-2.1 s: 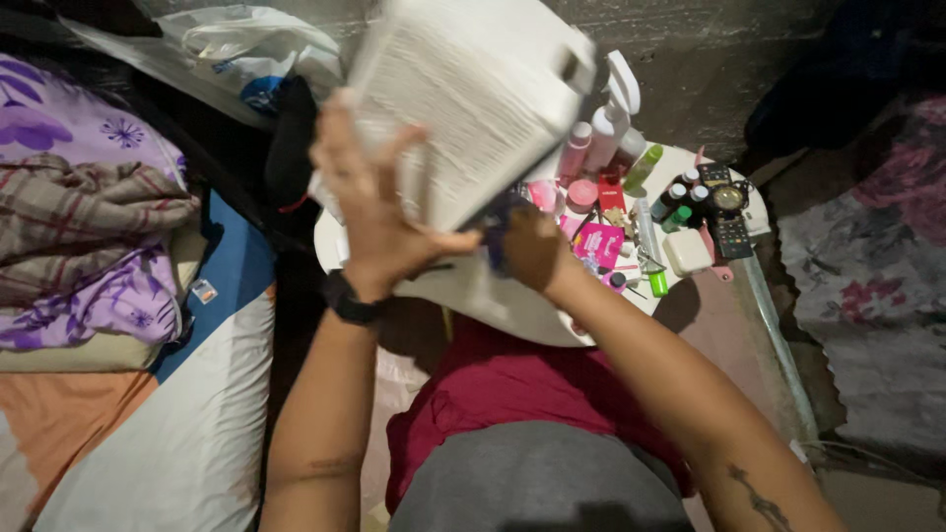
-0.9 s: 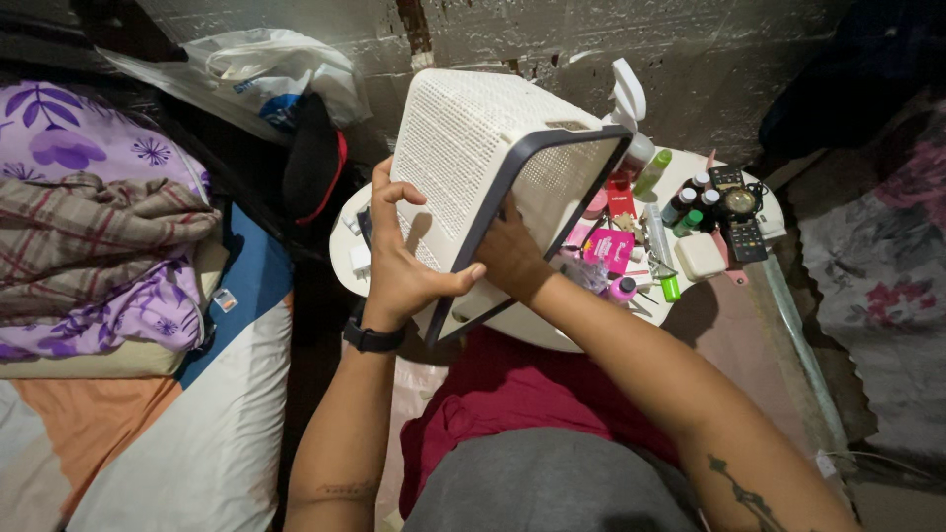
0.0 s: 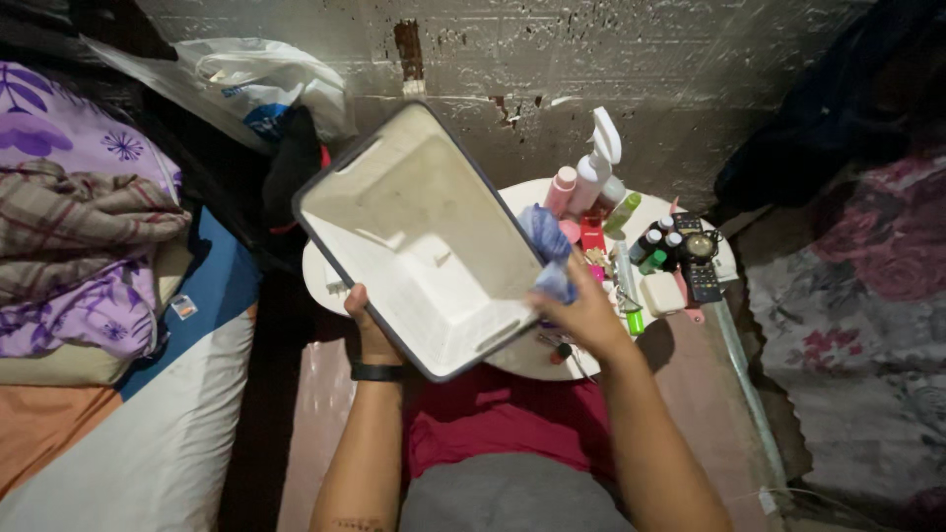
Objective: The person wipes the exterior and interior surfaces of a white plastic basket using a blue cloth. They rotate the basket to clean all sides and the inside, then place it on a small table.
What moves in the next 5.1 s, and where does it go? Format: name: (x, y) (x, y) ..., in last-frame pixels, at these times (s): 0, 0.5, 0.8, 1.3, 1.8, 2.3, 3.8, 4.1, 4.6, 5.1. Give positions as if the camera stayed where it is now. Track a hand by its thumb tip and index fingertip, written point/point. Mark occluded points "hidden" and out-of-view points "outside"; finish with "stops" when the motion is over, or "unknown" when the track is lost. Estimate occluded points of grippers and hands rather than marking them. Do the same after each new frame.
white plastic basket with gray rim: (421, 244) (435, 210) (405, 241) (437, 257) (439, 259) (461, 289) (445, 235) (457, 247) (451, 235) (477, 247)
blue cloth: (548, 254) (560, 259) (465, 321) (508, 174) (445, 281) (475, 186) (553, 269) (489, 279) (572, 262) (601, 275)
left hand: (354, 290)/(392, 259) (431, 267)/(351, 238) (394, 262)/(418, 241) (403, 266)/(414, 231) (372, 267)/(408, 237) (429, 270)/(445, 238) (338, 282)/(384, 243) (366, 282)/(411, 251) (367, 278)/(422, 254) (366, 269)/(400, 242)
right hand: (536, 299)/(546, 249) (544, 321)/(560, 274) (447, 389)/(467, 348) (511, 218)/(495, 186) (450, 336)/(438, 303) (473, 208)/(476, 170) (556, 285)/(572, 252) (469, 338)/(464, 305) (561, 285)/(583, 246) (602, 259)/(576, 249)

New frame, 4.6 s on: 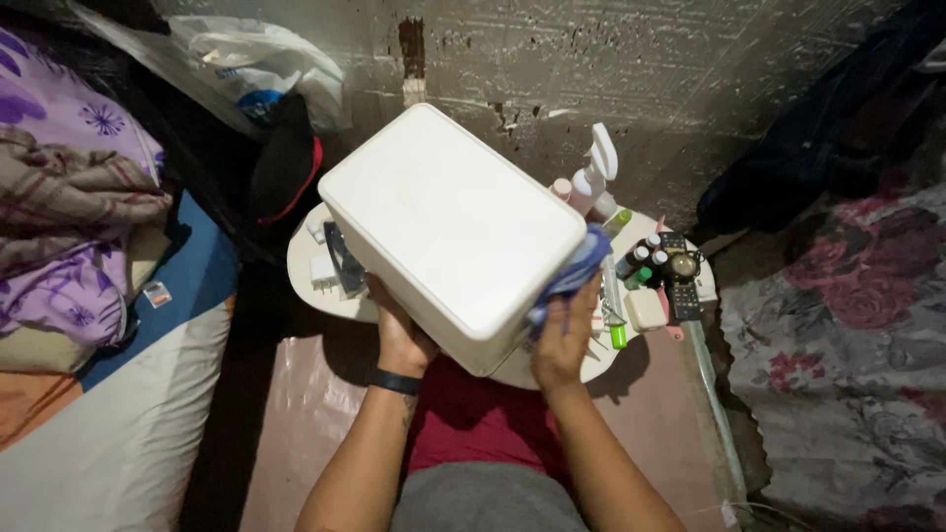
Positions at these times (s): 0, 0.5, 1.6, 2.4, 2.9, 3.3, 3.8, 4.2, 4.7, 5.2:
white plastic basket with gray rim: (451, 239) (475, 252) (481, 296) (482, 259) (492, 251) (485, 255) (483, 265) (475, 265) (481, 267) (477, 253)
blue cloth: (571, 275) (594, 288) (579, 180) (480, 228) (434, 275) (480, 243) (544, 202) (504, 229) (547, 203) (484, 236)
left hand: (363, 276)/(418, 255) (361, 267)/(395, 242) (345, 247)/(355, 287) (370, 244)/(385, 281) (378, 249)/(388, 284) (376, 251)/(381, 292) (380, 254)/(382, 295) (373, 251)/(383, 292) (389, 255)/(382, 299) (373, 240)/(380, 283)
right hand: (558, 296)/(581, 260) (597, 273)/(571, 261) (570, 194)/(589, 175) (449, 305)/(459, 236) (422, 358)/(409, 304) (465, 288)/(460, 239) (532, 220)/(535, 187) (495, 258)/(481, 237) (520, 214)/(551, 176) (461, 279)/(475, 228)

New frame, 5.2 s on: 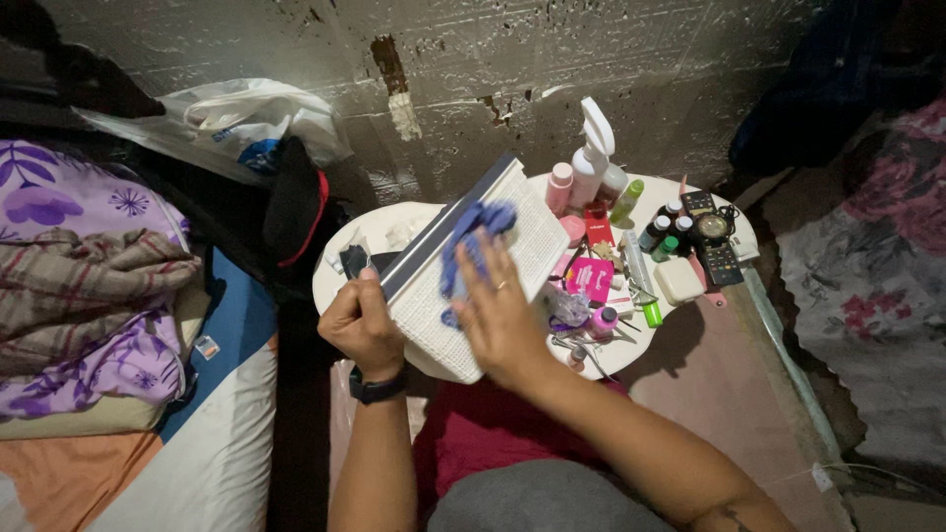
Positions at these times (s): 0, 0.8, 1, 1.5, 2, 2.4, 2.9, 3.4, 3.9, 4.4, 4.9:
white plastic basket with gray rim: (470, 266) (480, 268) (457, 276) (461, 263) (475, 255) (472, 253) (466, 255) (470, 251) (473, 236) (430, 205) (446, 227)
blue cloth: (473, 248) (463, 275) (520, 222) (547, 187) (462, 260) (449, 281) (521, 203) (509, 217) (515, 219) (466, 239) (569, 213)
left hand: (363, 275)/(379, 314) (365, 275)/(382, 308) (348, 281)/(379, 305) (355, 294)/(377, 278) (375, 303)/(396, 280) (374, 303)/(392, 282) (377, 296)/(397, 280) (378, 299)/(397, 281) (364, 276)/(399, 249) (445, 290)/(467, 267) (470, 318)/(487, 290)
right hand: (458, 297)/(463, 242) (457, 309)/(458, 259) (521, 248)/(518, 208) (532, 215)/(549, 163) (445, 322)/(441, 269) (446, 349)/(431, 301) (513, 244)/(510, 198) (496, 258)/(494, 216) (529, 261)/(512, 224) (474, 297)/(472, 254) (562, 233)/(582, 201)

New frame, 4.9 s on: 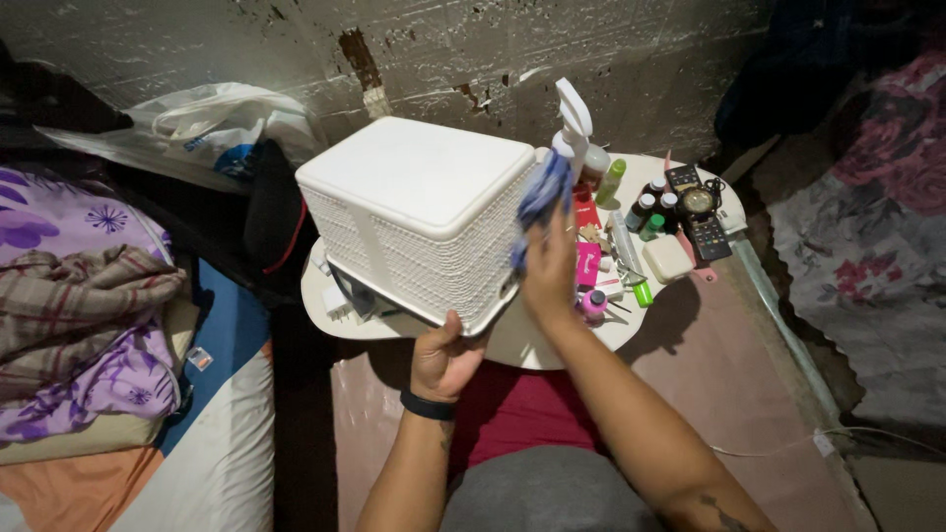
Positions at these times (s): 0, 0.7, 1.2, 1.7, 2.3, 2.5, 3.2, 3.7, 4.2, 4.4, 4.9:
white plastic basket with gray rim: (418, 222) (456, 224) (445, 236) (463, 229) (471, 225) (460, 228) (456, 228) (443, 220) (446, 196) (407, 186) (447, 210)
blue cloth: (542, 199) (465, 269) (541, 224) (485, 252) (502, 247) (534, 228) (561, 222) (570, 222) (605, 212) (526, 221) (426, 273)
left hand: (449, 313)/(466, 283) (446, 308)/(466, 284) (436, 301)/(464, 270) (448, 292)/(473, 280) (465, 308)/(487, 288) (463, 309)/(486, 277) (452, 305)/(479, 272) (467, 326)/(478, 290) (404, 308)/(394, 285) (359, 281)/(366, 287) (391, 289)/(401, 290)
right hand: (536, 221)/(555, 186) (462, 321)/(455, 303) (545, 264)/(526, 235) (487, 295)/(478, 255) (490, 295)/(496, 244) (526, 271)/(532, 222) (567, 239)/(576, 195) (557, 251)/(571, 201) (630, 205)/(626, 181) (544, 260)/(526, 227) (438, 332)/(420, 306)

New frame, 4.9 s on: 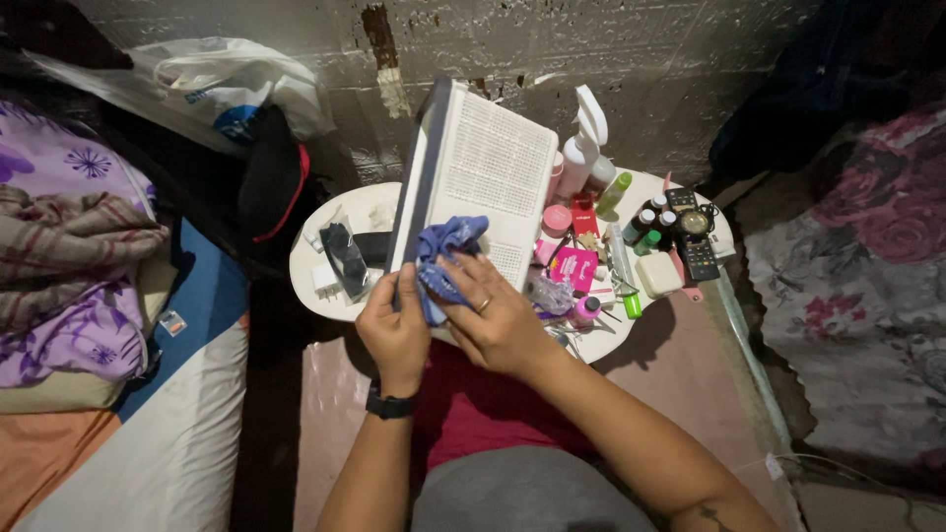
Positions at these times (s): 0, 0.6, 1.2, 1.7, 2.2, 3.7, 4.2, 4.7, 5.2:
white plastic basket with gray rim: (473, 199) (488, 234) (478, 219) (473, 212) (469, 231) (530, 230) (512, 271) (548, 282) (538, 283)
blue cloth: (446, 259) (510, 146) (462, 231) (465, 254) (546, 157) (647, 183) (604, 196) (476, 213) (490, 275)
left hand: (409, 271)/(416, 274) (433, 289)/(434, 288) (419, 277)/(423, 275) (412, 275)/(419, 279) (414, 287)/(420, 290) (565, 359)/(504, 301) (452, 325)/(426, 251) (484, 334)/(455, 254) (476, 331)/(459, 259)
right hand: (451, 319)/(438, 291) (492, 195)/(489, 144) (448, 285)/(440, 250) (457, 310)/(445, 273) (534, 194)/(536, 152) (613, 233)/(622, 178) (579, 223)/(582, 193) (491, 249)/(480, 225) (495, 276)/(467, 263)

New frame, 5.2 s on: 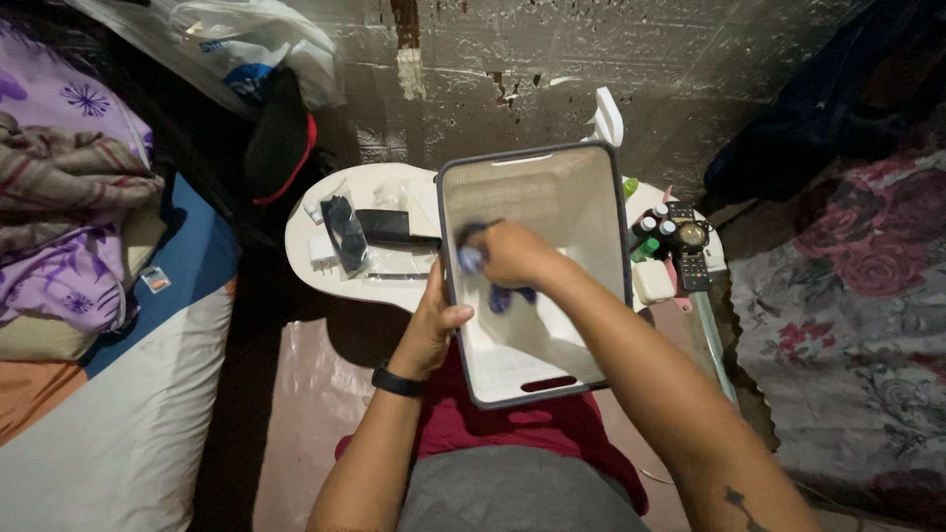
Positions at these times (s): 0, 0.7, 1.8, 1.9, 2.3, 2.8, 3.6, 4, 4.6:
white plastic basket with gray rim: (535, 273) (549, 280) (532, 278) (525, 277) (508, 253) (535, 261) (447, 258) (477, 263) (473, 255)
blue cloth: (485, 263) (487, 249) (522, 219) (505, 255) (455, 229) (478, 201) (499, 242) (480, 213) (459, 273)
left hand: (471, 313)/(457, 242) (484, 326)/(470, 247) (481, 307)/(431, 226) (476, 308)/(429, 229) (445, 286)/(420, 228) (479, 303)/(443, 227) (429, 311)/(359, 224) (453, 313)/(405, 220) (445, 308)/(396, 218)
right hand: (490, 264)/(463, 249) (480, 246)/(470, 194) (516, 250)/(524, 224) (507, 254)/(513, 230) (471, 283)/(459, 219) (494, 242)/(476, 195) (521, 259)/(507, 228) (482, 257)/(479, 219) (456, 313)/(461, 301)

